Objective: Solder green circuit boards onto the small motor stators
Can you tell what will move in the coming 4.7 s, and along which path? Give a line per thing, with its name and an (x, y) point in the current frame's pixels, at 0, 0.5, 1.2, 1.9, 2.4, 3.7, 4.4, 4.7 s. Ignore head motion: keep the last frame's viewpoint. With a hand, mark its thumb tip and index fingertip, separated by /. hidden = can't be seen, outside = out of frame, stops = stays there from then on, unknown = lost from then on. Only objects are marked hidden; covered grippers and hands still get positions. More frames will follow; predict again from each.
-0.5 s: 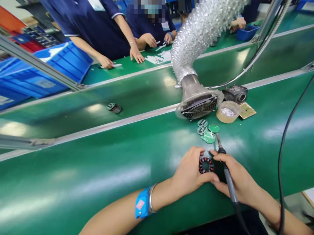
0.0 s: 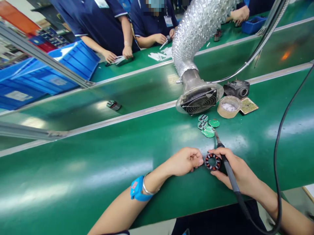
soldering iron: (228, 168) (235, 165) (236, 164) (247, 170) (248, 165) (246, 165) (270, 200) (267, 202)
motor stator with red windings: (212, 162) (219, 160) (215, 158) (223, 165) (224, 158) (220, 157) stops
round green circuit board: (209, 132) (209, 132) (213, 158) (223, 168) (224, 157) (219, 156) stops
left hand: (205, 163)/(200, 165) (200, 135)/(201, 134) (217, 157)/(212, 132) (222, 152)/(217, 142) (219, 154)/(213, 143) (217, 160)/(216, 161) (216, 160)/(218, 163) (216, 160)/(218, 163)
right hand: (216, 169)/(213, 153) (225, 167)/(219, 152) (226, 164)/(216, 157) (234, 168)/(225, 165) (233, 165)/(230, 162) (228, 160)/(232, 158) (255, 188)/(243, 178) (254, 188)/(241, 180)

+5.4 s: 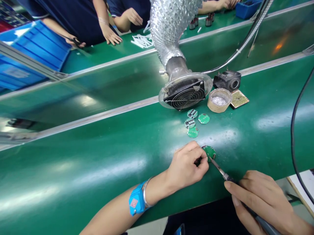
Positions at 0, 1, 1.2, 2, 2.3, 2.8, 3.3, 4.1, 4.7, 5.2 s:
soldering iron: (248, 204) (254, 204) (253, 204) (261, 189) (256, 188) (231, 167) (228, 168) (227, 177) (257, 194) (260, 195)
left hand: (203, 158)/(206, 161) (203, 157)/(206, 161) (203, 157)/(206, 161) (203, 157)/(204, 161) (203, 158)/(205, 159) (203, 165)/(205, 166) (203, 165)/(201, 164) (204, 161)/(203, 163) stops
right hand: (238, 193)/(226, 187) (240, 185)/(228, 181) (239, 185)/(227, 183) (247, 178)/(237, 167) (242, 177)/(231, 165) (218, 158)/(212, 159) (214, 160)/(209, 157) (215, 163)/(209, 165) (246, 187)/(230, 177) (250, 188)/(236, 180)

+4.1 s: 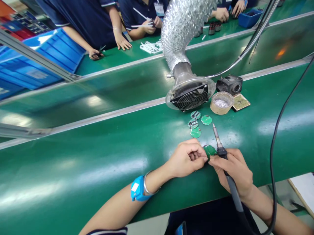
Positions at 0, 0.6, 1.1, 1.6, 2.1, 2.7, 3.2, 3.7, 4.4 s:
soldering iron: (228, 174) (256, 189) (259, 189) (229, 167) (234, 158) (222, 158) (249, 172) (247, 180) (248, 167)
left hand: (206, 159)/(205, 161) (206, 158)/(207, 160) (206, 158)/(205, 161) (202, 161)/(207, 162) (218, 159)/(209, 156) (207, 157)/(205, 157) (200, 154)/(201, 157) stops
right hand: (217, 161)/(211, 162) (246, 183)/(231, 173) (250, 183)/(237, 176) (214, 157)/(207, 153) (216, 153)/(210, 144) (212, 152)/(202, 146) (232, 164)/(221, 149) (235, 173)/(224, 166) (234, 161)/(227, 149)

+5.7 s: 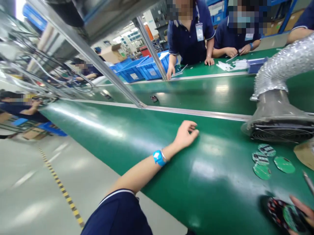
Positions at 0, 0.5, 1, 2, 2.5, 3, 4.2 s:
motor stator with red windings: hidden hidden hidden (283, 212) (283, 215) (281, 219) (287, 227)
round green circuit board: hidden hidden hidden (288, 217) (286, 217) (283, 219) (288, 226)
motor stator with red windings: (155, 99) (149, 95) (191, 124) (212, 148) stops
left hand: (195, 131)/(195, 126) (155, 97)/(153, 95) (186, 125)/(187, 122) (281, 223)/(273, 212) (284, 234)/(281, 212) outside/(292, 215) (287, 234)/(290, 219)

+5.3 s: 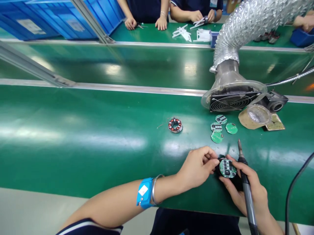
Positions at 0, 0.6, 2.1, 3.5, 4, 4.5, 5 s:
soldering iron: (245, 183) (244, 183) (269, 183) (247, 175) (237, 181) (244, 182) (256, 180)
motor stator with red windings: (226, 167) (228, 167) (245, 166) (184, 73) stops
round green circuit board: (228, 168) (230, 167) (242, 153) (183, 69) stops
motor stator with red windings: (175, 125) (175, 125) (175, 125) (176, 127) (223, 168) (229, 168) (233, 168)
round green circuit board: (217, 137) (217, 137) (217, 137) (217, 137) (217, 137) (216, 139) (217, 147)
left hand: (218, 162)/(218, 163) (216, 177)/(225, 158) (226, 154)/(236, 149) (180, 128)/(180, 124) (219, 162)/(207, 159) (217, 149)/(219, 143) (212, 145)/(216, 146)
right hand: (225, 176)/(232, 163) (225, 176)/(231, 164) (240, 175)/(254, 159) (229, 167)/(234, 159) (224, 175)/(224, 161) (232, 178)/(232, 162) (244, 170)/(241, 157)

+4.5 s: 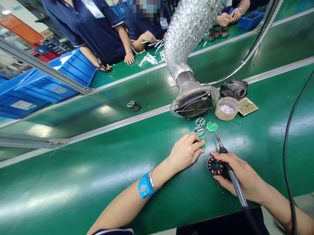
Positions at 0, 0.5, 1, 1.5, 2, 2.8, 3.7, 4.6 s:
soldering iron: (232, 174) (237, 169) (239, 174) (240, 173) (240, 166) (251, 184) (253, 214) (262, 206)
round green circuit board: (202, 141) (203, 148) (217, 163) (219, 165) (218, 162) stops
left hand: (204, 151)/(205, 144) (196, 149)/(200, 149) (201, 151)/(205, 144) (205, 165)/(209, 163) (214, 171)/(213, 169) (212, 166)/(213, 168) stops
right hand: (222, 174)/(215, 159) (228, 163)/(217, 153) (224, 171)/(217, 159) (225, 173)/(219, 160) (225, 169)/(215, 152) (236, 173)/(224, 164) (246, 204)/(230, 193) (247, 193)/(234, 178)

